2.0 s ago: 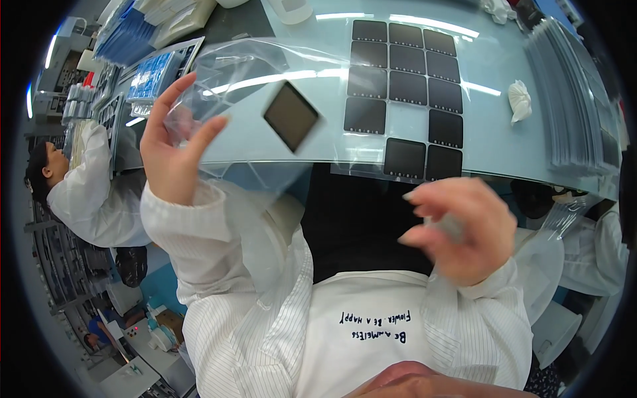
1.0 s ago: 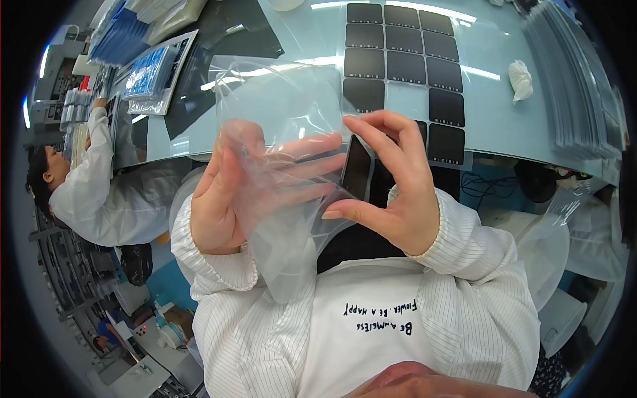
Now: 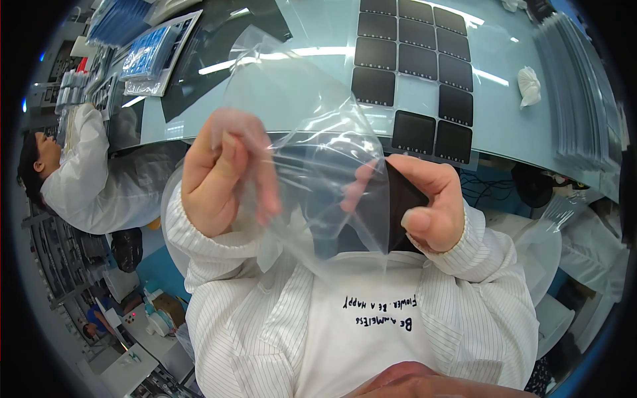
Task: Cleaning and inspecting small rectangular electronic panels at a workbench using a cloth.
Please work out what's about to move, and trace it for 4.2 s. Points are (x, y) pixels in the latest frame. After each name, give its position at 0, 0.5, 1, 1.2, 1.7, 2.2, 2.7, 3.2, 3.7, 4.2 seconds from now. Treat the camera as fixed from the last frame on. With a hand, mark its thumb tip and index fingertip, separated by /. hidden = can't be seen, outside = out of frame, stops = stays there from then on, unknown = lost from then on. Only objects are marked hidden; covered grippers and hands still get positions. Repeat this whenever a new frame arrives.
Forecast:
clear plastic film: (309, 159) (227, 212) (228, 220) hidden hidden hidden hidden hidden hidden hidden
small dark rectangular panel: (400, 202) (472, 102) (426, 97) (415, 91) (408, 89) (408, 78) stops
crumpled white cloth: (529, 87) (529, 87) (529, 87) (529, 87) (529, 87) (529, 87) (498, 91) (460, 97) (412, 106) (469, 97)
left hand: (219, 141)/(256, 146) (185, 208)/(187, 184) (204, 206)/(195, 194) (233, 177)/(234, 162) (327, 86)/(344, 57) (332, 90)/(349, 54) (327, 88)/(346, 50) (326, 87)/(343, 48) (323, 85)/(335, 47) (322, 83)/(336, 45)
right hand: (406, 216)/(360, 170) (458, 130)/(475, 77) (429, 115)/(434, 99) (418, 107)/(424, 92) (412, 109)/(418, 90) (540, 94)/(555, 86) (523, 82)/(526, 77) (492, 86)/(501, 78) (418, 112)/(432, 95) (429, 116)/(443, 108)

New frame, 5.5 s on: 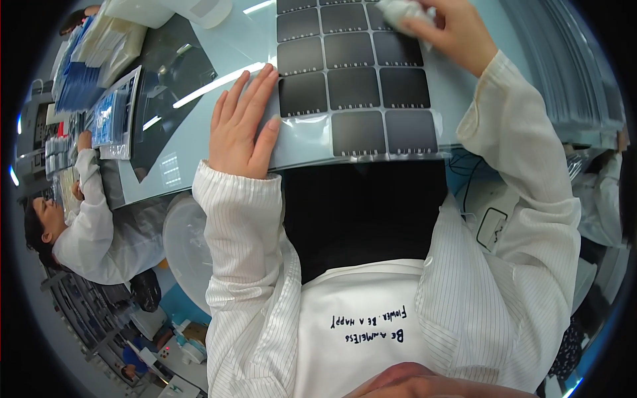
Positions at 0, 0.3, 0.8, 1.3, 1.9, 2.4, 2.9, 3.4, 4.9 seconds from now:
crumpled white cloth: (402, 14) (354, 142) (387, 70) (368, 10) outside outside (284, 18) (297, 113) (377, 60)
right hand: (403, 30)/(400, 12) (384, 131)/(365, 108) (414, 83)/(400, 59) (383, 30)/(377, 8) (352, 4)/outside (296, 11)/outside (300, 30)/(296, 10) (320, 99)/(311, 77) (394, 67)/(392, 43)

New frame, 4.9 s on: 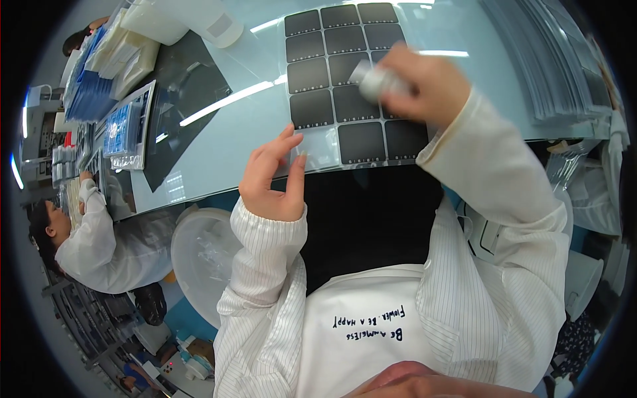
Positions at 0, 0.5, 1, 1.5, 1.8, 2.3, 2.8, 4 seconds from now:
small dark rectangular panel: (354, 104) (327, 107) (198, 182) (195, 147) (189, 144) stops
clear sheet of dark panels: (347, 70) (328, 75) (198, 152) (191, 119) (186, 118) stops
crumpled white cloth: (378, 82) (471, 21) (472, 23) hidden hidden hidden (472, 27) (472, 27)
clear sheet of dark panels: hidden hidden hidden outside outside (341, 48) (383, 181) (376, 221)
left hand: (295, 158)/(294, 137) (252, 143)/(250, 110) (165, 208)/(161, 194) (163, 187)/(158, 171) (158, 191)/(149, 182) (225, 161)/(224, 139) (296, 148)/(261, 114) (257, 176)/(258, 148)
right hand: (395, 89)/(393, 66) (476, 9)/(486, 3) (475, 9)/(474, 8) outside outside (415, 20)/(390, 9) (453, 151)/(433, 155) (480, 145)/(470, 148)

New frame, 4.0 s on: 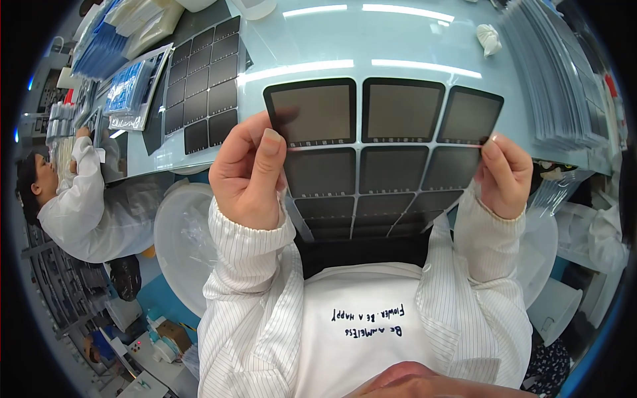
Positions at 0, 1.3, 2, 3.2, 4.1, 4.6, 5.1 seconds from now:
clear sheet of dark panels: (386, 194) (373, 193) (357, 193) (380, 184) (405, 185) (413, 186) (415, 150)
left hand: (272, 135)/(275, 110) (242, 156)/(239, 103) (220, 152)/(223, 106) (282, 176)/(287, 197) (314, 191)/(319, 203) (322, 192)/(339, 192) (309, 197)/(325, 196)
right hand: (485, 143)/(474, 145) (484, 169)/(474, 175) (458, 175)/(456, 176) (506, 138)/(501, 117) (519, 138)/(518, 115) (524, 135)/(521, 113) (558, 113)/(554, 85)

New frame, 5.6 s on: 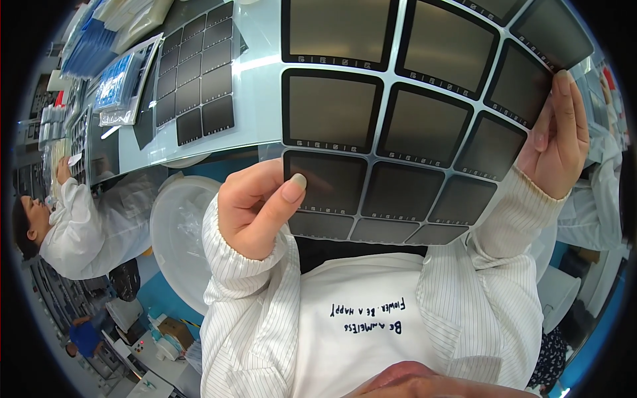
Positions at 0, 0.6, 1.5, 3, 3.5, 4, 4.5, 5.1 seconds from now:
clear sheet of dark panels: (423, 127) (383, 122) (396, 38) (502, 53) (520, 36) (458, 27) (379, 53) (422, 43)
small dark rectangular panel: (320, 226) (304, 222) (293, 173) (378, 183) (384, 140) (316, 132) (327, 207) (338, 184)
left hand: (294, 184)/(313, 180) (251, 181)/(276, 167) (226, 177)/(256, 159) (350, 222)/(335, 219) (346, 184)/(346, 194) (282, 160)/(292, 171) (295, 204)/(301, 176) (325, 186)/(319, 159)
right hand: (566, 95)/(561, 64) (551, 86)/(542, 49) unknown

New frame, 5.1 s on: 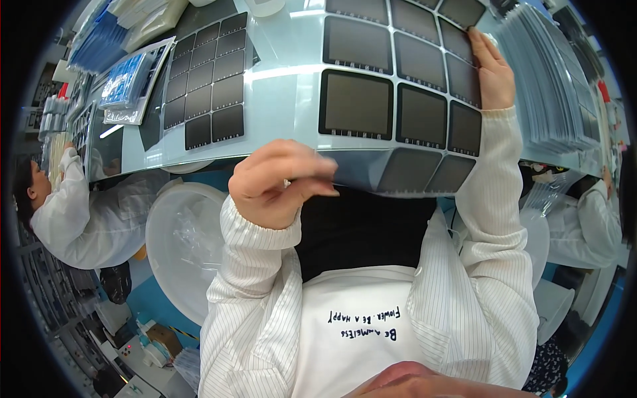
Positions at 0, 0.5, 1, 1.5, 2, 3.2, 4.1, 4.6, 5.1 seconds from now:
clear sheet of dark panels: (420, 63) (452, 68) (495, 55) (472, 77) (404, 102) (374, 120) (370, 127) (362, 142) (366, 150)
small dark rectangular panel: (343, 187) (356, 197) (271, 188) hidden hidden hidden hidden hidden hidden
left hand: (331, 189)/(328, 163) (337, 190)/(337, 177) (262, 183)/(256, 180) (294, 213)/(300, 172) (306, 167)/(332, 169) (275, 185)/(288, 151) (273, 190)/(283, 154) (267, 202)/(273, 166) (273, 210)/(284, 178)
right hand: (471, 33)/(465, 26) (528, 46)/(522, 36) (571, 86)/(572, 57) (549, 78)/(556, 46) (484, 55)/(479, 45) (446, 63)/(437, 62) (448, 69)/(438, 71) (448, 87)/(438, 80) (456, 96)/(447, 90)

